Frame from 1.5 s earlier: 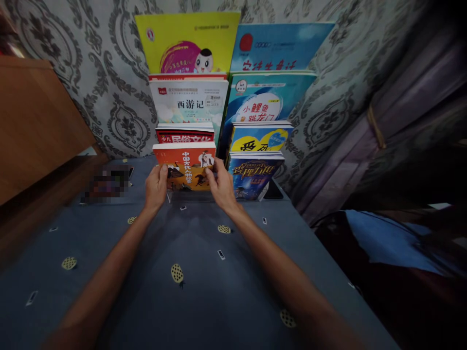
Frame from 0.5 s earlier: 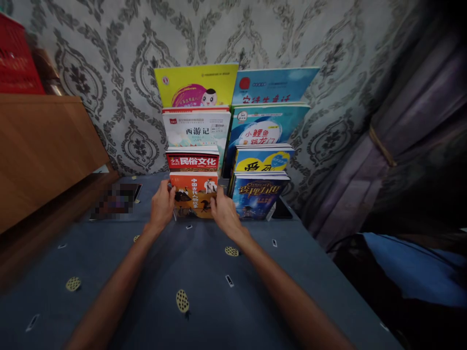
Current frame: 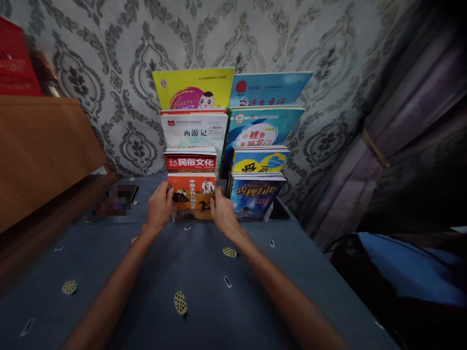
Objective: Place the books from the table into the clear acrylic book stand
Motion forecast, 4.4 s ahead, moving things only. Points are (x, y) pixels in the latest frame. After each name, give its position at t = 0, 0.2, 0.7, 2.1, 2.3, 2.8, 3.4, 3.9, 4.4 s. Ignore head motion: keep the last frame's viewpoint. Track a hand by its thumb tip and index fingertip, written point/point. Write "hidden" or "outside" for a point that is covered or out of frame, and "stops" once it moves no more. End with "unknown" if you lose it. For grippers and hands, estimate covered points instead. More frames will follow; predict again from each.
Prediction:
left hand: (172, 188)/(174, 190) (172, 188)/(174, 190) (171, 188)/(173, 187) (168, 185)/(170, 190) (168, 185)/(170, 190) (161, 183)/(166, 188) (127, 209)/(116, 208) (128, 214)/(123, 212) (122, 212)/(124, 204)
right hand: (213, 199)/(212, 190) (213, 199)/(212, 189) (213, 199)/(212, 191) (216, 195)/(211, 193) (216, 195)/(211, 193) (215, 194)/(211, 183) (218, 184)/(212, 176) (218, 185)/(211, 180) (223, 185)/(213, 180)

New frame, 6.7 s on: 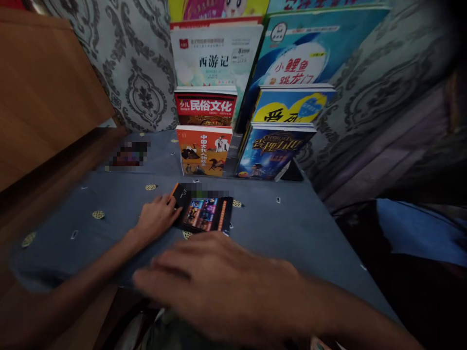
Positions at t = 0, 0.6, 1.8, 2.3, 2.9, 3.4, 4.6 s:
black animal book with a lion cover: (199, 211) (208, 212) (215, 213) (212, 212) (212, 212) (213, 213) (218, 212)
left hand: (178, 208)/(172, 204) (184, 204)/(188, 200) (188, 203)/(192, 197) (184, 208)/(190, 196) (166, 240)/(182, 230) (215, 261)/(232, 241) (241, 214)/(244, 202)
right hand: (169, 296)/(156, 289) (193, 216)/(188, 202) (236, 200)/(228, 192) (235, 206)/(227, 197) (234, 206)/(226, 197) (235, 200)/(228, 193) (255, 184)/(240, 180)

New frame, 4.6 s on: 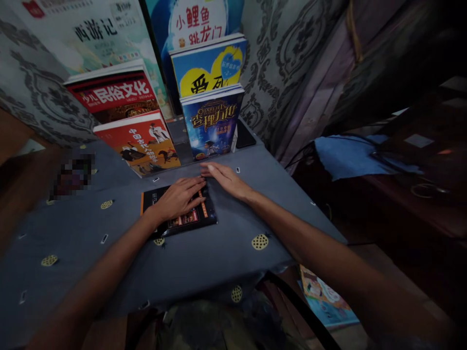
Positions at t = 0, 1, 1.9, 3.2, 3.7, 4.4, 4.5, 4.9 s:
black animal book with a lion cover: (179, 207) (174, 208) (174, 209) (173, 213) (175, 209) (176, 218) (176, 216) (157, 203)
left hand: (205, 198)/(207, 185) (187, 190)/(198, 180) (168, 205)/(171, 191) (148, 260)/(158, 242) (164, 242)/(164, 223) (149, 245)/(156, 239) (138, 236)/(145, 239) (113, 215)/(119, 232)
right hand: (206, 165)/(195, 166) (219, 223)/(209, 221) (220, 232)/(207, 230) (145, 268)/(145, 227) (182, 207)/(183, 186) (200, 201)/(192, 198) (212, 195)/(199, 198) (183, 208)/(186, 206)

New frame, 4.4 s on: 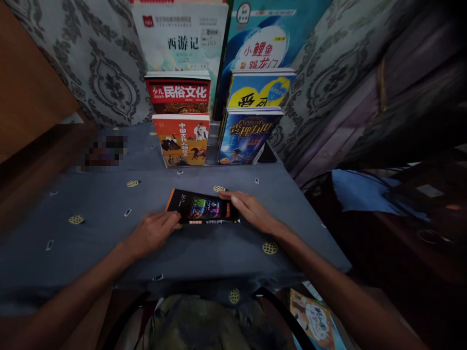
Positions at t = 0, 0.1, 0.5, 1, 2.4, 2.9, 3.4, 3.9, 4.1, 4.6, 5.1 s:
black animal book with a lion cover: (202, 207) (205, 205) (194, 189) (189, 201) stops
left hand: (177, 224)/(181, 222) (171, 213)/(173, 219) (160, 189)/(156, 206) (161, 195)/(163, 200) (167, 184)/(174, 176) (178, 184)/(182, 178) (200, 181)/(205, 175) (205, 190)/(213, 185) (206, 199)/(216, 194) (206, 227)/(221, 223) (202, 241)/(220, 234)
right hand: (230, 197)/(216, 194) (243, 194)/(223, 195) (217, 198)/(214, 199) (206, 193)/(215, 201) (209, 186)/(204, 175) (212, 180)/(206, 174) stops

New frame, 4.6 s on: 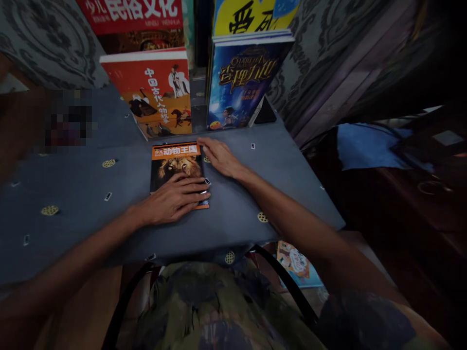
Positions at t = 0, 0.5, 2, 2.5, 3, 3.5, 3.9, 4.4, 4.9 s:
black animal book with a lion cover: (179, 175) (177, 175) (175, 177) (173, 177) (175, 177) (176, 177) (170, 178) (161, 179) (164, 179)
left hand: (197, 203)/(212, 197) (193, 219)/(212, 209) (146, 229)/(160, 217) (160, 225)/(169, 210) (180, 233)/(171, 193) (175, 194)/(168, 167) (177, 169)/(173, 154) (192, 171)/(182, 160) (193, 166)/(184, 168)
right hand: (201, 145)/(193, 141) (198, 148)/(192, 142) (142, 227)/(143, 193) (184, 223)/(181, 191) (187, 221)/(183, 190) (187, 221)/(183, 192) (177, 233)/(172, 201) (203, 149)/(194, 153) (212, 133)/(203, 132)

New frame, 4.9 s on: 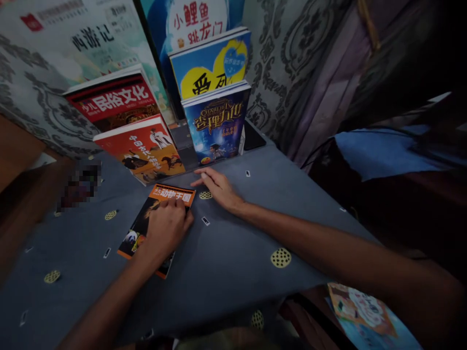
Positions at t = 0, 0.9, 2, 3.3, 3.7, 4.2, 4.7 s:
black animal book with a lion cover: (158, 227) (158, 227) (156, 221) (154, 219) (154, 218) (155, 219) (158, 219)
left hand: (187, 208)/(180, 210) (182, 204)/(178, 210) (172, 258)/(174, 227) (167, 250)/(174, 237) (166, 248)/(175, 235) (156, 211)/(157, 197) (145, 208)/(145, 197)
right hand: (200, 174)/(192, 173) (202, 171)/(193, 170) (183, 196)/(177, 187) (175, 232)/(166, 231) (170, 263)/(173, 267) (171, 251)/(166, 249) (174, 226)/(166, 213)

